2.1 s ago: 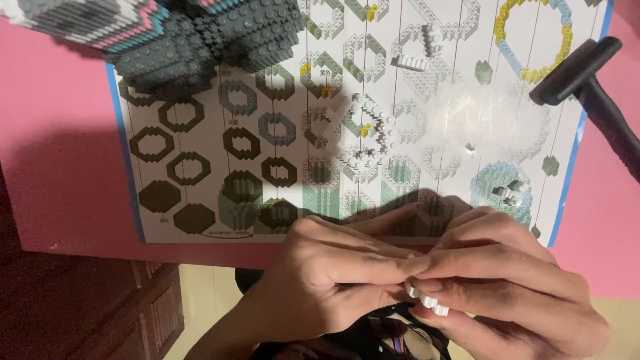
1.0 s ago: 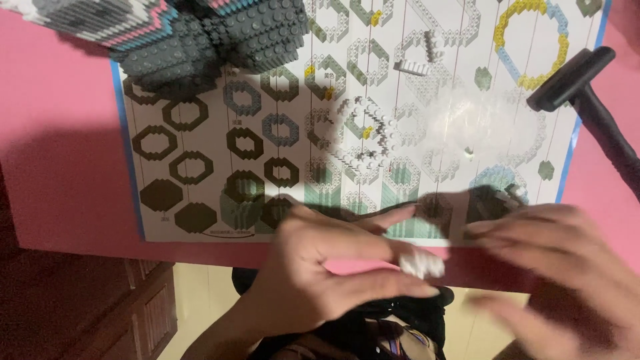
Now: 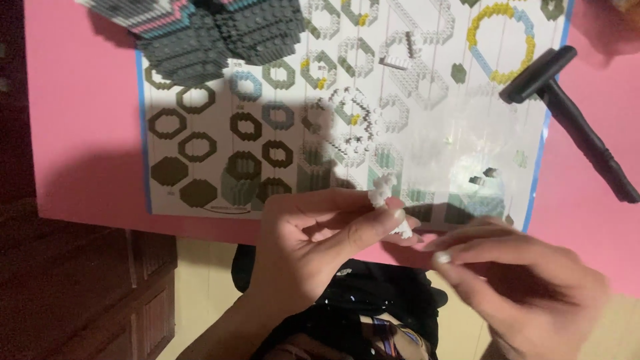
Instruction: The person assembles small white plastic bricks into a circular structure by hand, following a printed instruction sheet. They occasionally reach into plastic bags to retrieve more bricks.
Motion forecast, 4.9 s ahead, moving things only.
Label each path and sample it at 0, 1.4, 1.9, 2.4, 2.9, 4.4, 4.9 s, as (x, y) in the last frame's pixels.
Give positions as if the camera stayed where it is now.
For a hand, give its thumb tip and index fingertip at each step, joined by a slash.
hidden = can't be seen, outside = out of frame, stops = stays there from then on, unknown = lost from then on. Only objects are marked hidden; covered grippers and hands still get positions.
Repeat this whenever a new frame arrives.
curved white brick assembly: (391, 208) (409, 237) (410, 238) (412, 239) (412, 237) (417, 259) (401, 274)
small white brick: (441, 258) (420, 268) (417, 268) (418, 265) (419, 263) hidden hidden
left hand: (396, 218)/(399, 224) (409, 232)/(401, 244) (412, 241)/(407, 237) (415, 240)/(410, 236) (414, 238)/(411, 232) (411, 258)/(417, 252) (398, 266)/(403, 254)
right hand: (434, 266)/(448, 255) (421, 279)/(428, 259) (425, 281)/(427, 261) (425, 276)/(426, 260) (426, 268)/(423, 261) (405, 288)/(403, 268) (390, 283)/(388, 267)

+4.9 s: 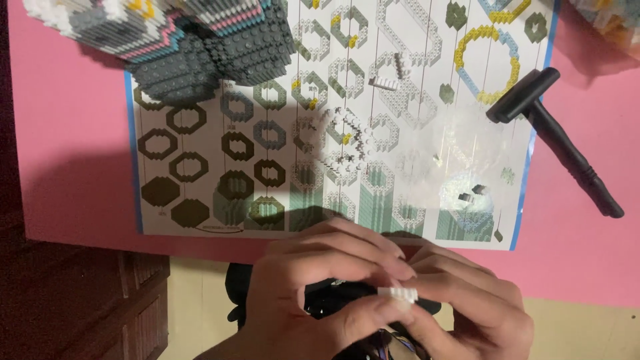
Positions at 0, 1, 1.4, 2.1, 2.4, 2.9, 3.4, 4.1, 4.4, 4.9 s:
curved white brick assembly: (398, 295) (399, 245) (400, 228) (393, 198) (397, 202) (395, 197) (394, 197) hidden hidden hidden
left hand: (395, 290)/(399, 276) (391, 219)/(389, 221) (394, 214)/(379, 199) (404, 230)/(380, 190) (418, 241)/(386, 172) (410, 224)/(378, 171) (407, 229)/(377, 177) (390, 215)/(380, 188) (382, 226)/(379, 197) (390, 162)/(371, 143)
right hand: (387, 302)/(385, 285) (399, 265)/(413, 244) (401, 244)/(412, 231) (401, 231)/(434, 215) (421, 232)/(428, 215) (422, 232)/(425, 208) (436, 260)/(426, 239) (437, 236)/(430, 237) (478, 42)/(482, 30) outside

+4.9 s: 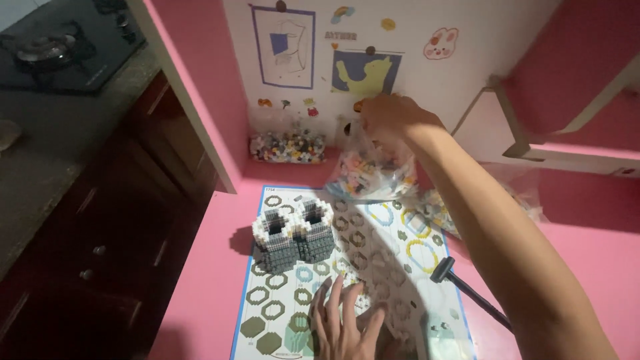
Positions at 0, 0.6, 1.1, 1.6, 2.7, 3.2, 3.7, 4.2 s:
curved white brick assembly: hidden hidden (391, 324) (393, 325) (397, 326) (391, 329) (386, 332) (401, 350)
long white brick: hidden hidden hidden hidden hidden hidden (398, 258) outside
left hand: (379, 307)/(366, 295) (392, 310)/(390, 316) (393, 326)/(395, 325) (394, 324)/(397, 324) (398, 330)/(400, 330) (395, 324)/(389, 312) (385, 334)/(384, 319) (398, 340)/(402, 341)
right hand: (385, 132)/(380, 129) (383, 128)/(379, 124) (381, 122)/(386, 130) (380, 130)/(385, 132) (389, 121)/(386, 120) (398, 186)/(390, 194) (403, 263)/(404, 257) outside/(447, 354)

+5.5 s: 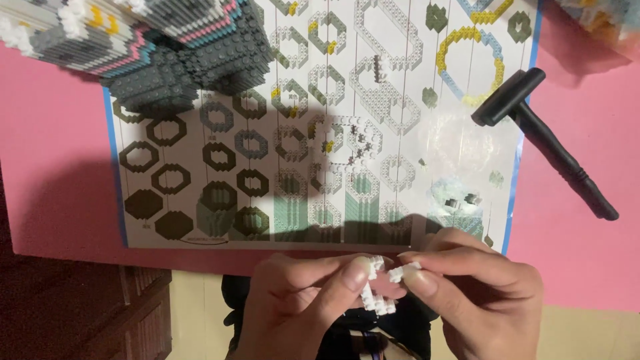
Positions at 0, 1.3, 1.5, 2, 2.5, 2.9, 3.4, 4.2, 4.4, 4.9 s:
curved white brick assembly: (372, 290) (365, 259) (364, 261) (370, 260) (371, 268) (374, 282) (373, 288) (387, 311) stops
long white brick: (404, 271) (441, 267) (441, 267) (460, 291) (434, 320) (435, 321) (435, 322) (409, 288) (403, 289) (405, 292)
left hand: (405, 248)/(428, 266) (357, 267)/(357, 235) (342, 262)/(351, 227) (334, 255)/(359, 245) (359, 220)/(373, 213) (357, 208)/(371, 201) (350, 226)/(362, 214) (382, 305)/(375, 281) (384, 303)/(399, 288) (392, 299)/(413, 293)
right hand: (415, 279)/(418, 264) (447, 273)/(449, 266) (446, 269)/(446, 267) (466, 287)/(461, 285) (430, 307)/(441, 300) (444, 298)/(453, 291) (444, 300)/(449, 292) (419, 285)/(414, 284) (413, 286)/(407, 282) (413, 291)/(411, 289)

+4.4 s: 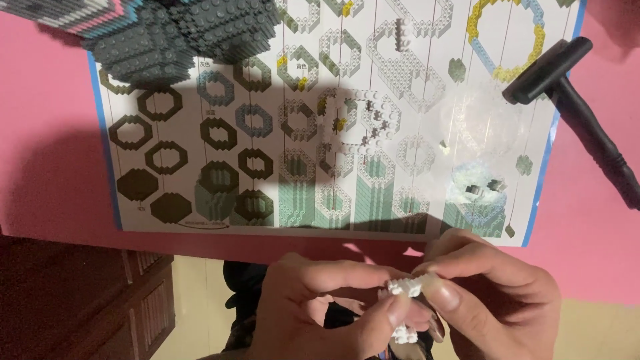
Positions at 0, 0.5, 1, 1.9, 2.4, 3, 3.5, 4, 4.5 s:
curved white brick assembly: (400, 310) (401, 312) (401, 305) (396, 296) (399, 294) (400, 303) (398, 301) stops
long white brick: (418, 283) (421, 287) (428, 279) (440, 263) (426, 266) (415, 273) (412, 270) stops
left hand: (399, 300)/(415, 282) (409, 296)/(430, 289) (410, 290)/(434, 287) (398, 280)/(422, 269) (398, 284)/(420, 264) (404, 287)/(428, 296) (393, 283)/(424, 288) (400, 281)/(430, 285) (392, 280)/(418, 273)
right hand: (430, 280)/(422, 276) (431, 286)/(427, 284) (442, 277)/(437, 274) (453, 264)/(439, 264) (441, 264)/(431, 264) (428, 264)/(421, 272) stops

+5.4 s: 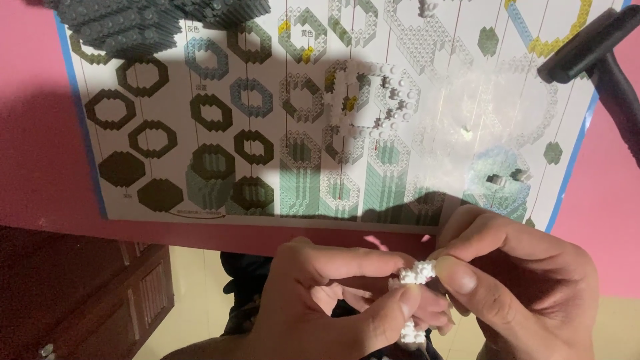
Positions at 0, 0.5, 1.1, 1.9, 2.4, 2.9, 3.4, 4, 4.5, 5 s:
curved white brick assembly: (411, 305) (412, 313) (411, 321) (420, 320) (421, 318) (405, 315) (390, 302) (417, 310) (419, 293) (431, 297)
long white brick: (426, 269) (429, 279) (429, 292) (436, 290) (438, 287) (421, 280) (396, 275) (409, 282) (419, 293) (429, 293)
small white brick: (521, 175) (521, 175) (521, 175) (521, 175) (521, 175) (521, 175) (521, 175) (483, 227) (444, 281) (443, 285)
left hand: (417, 291)/(436, 284) (435, 282)/(456, 297) (442, 296)/(437, 321) (434, 296)/(445, 310) (433, 291)/(437, 281) (425, 281)/(430, 293) (399, 270)/(417, 280) (409, 287)/(420, 288) (437, 312)/(427, 298) (434, 311)/(432, 292)
right hand: (445, 261)/(441, 275) (448, 282)/(445, 288) (434, 293)/(439, 297) (437, 296)/(442, 282) (447, 283)/(439, 270) (427, 282)/(428, 257) (542, 197)/(551, 201) (605, 258)/(552, 280) (446, 281)/(444, 275) (450, 286)/(443, 276)

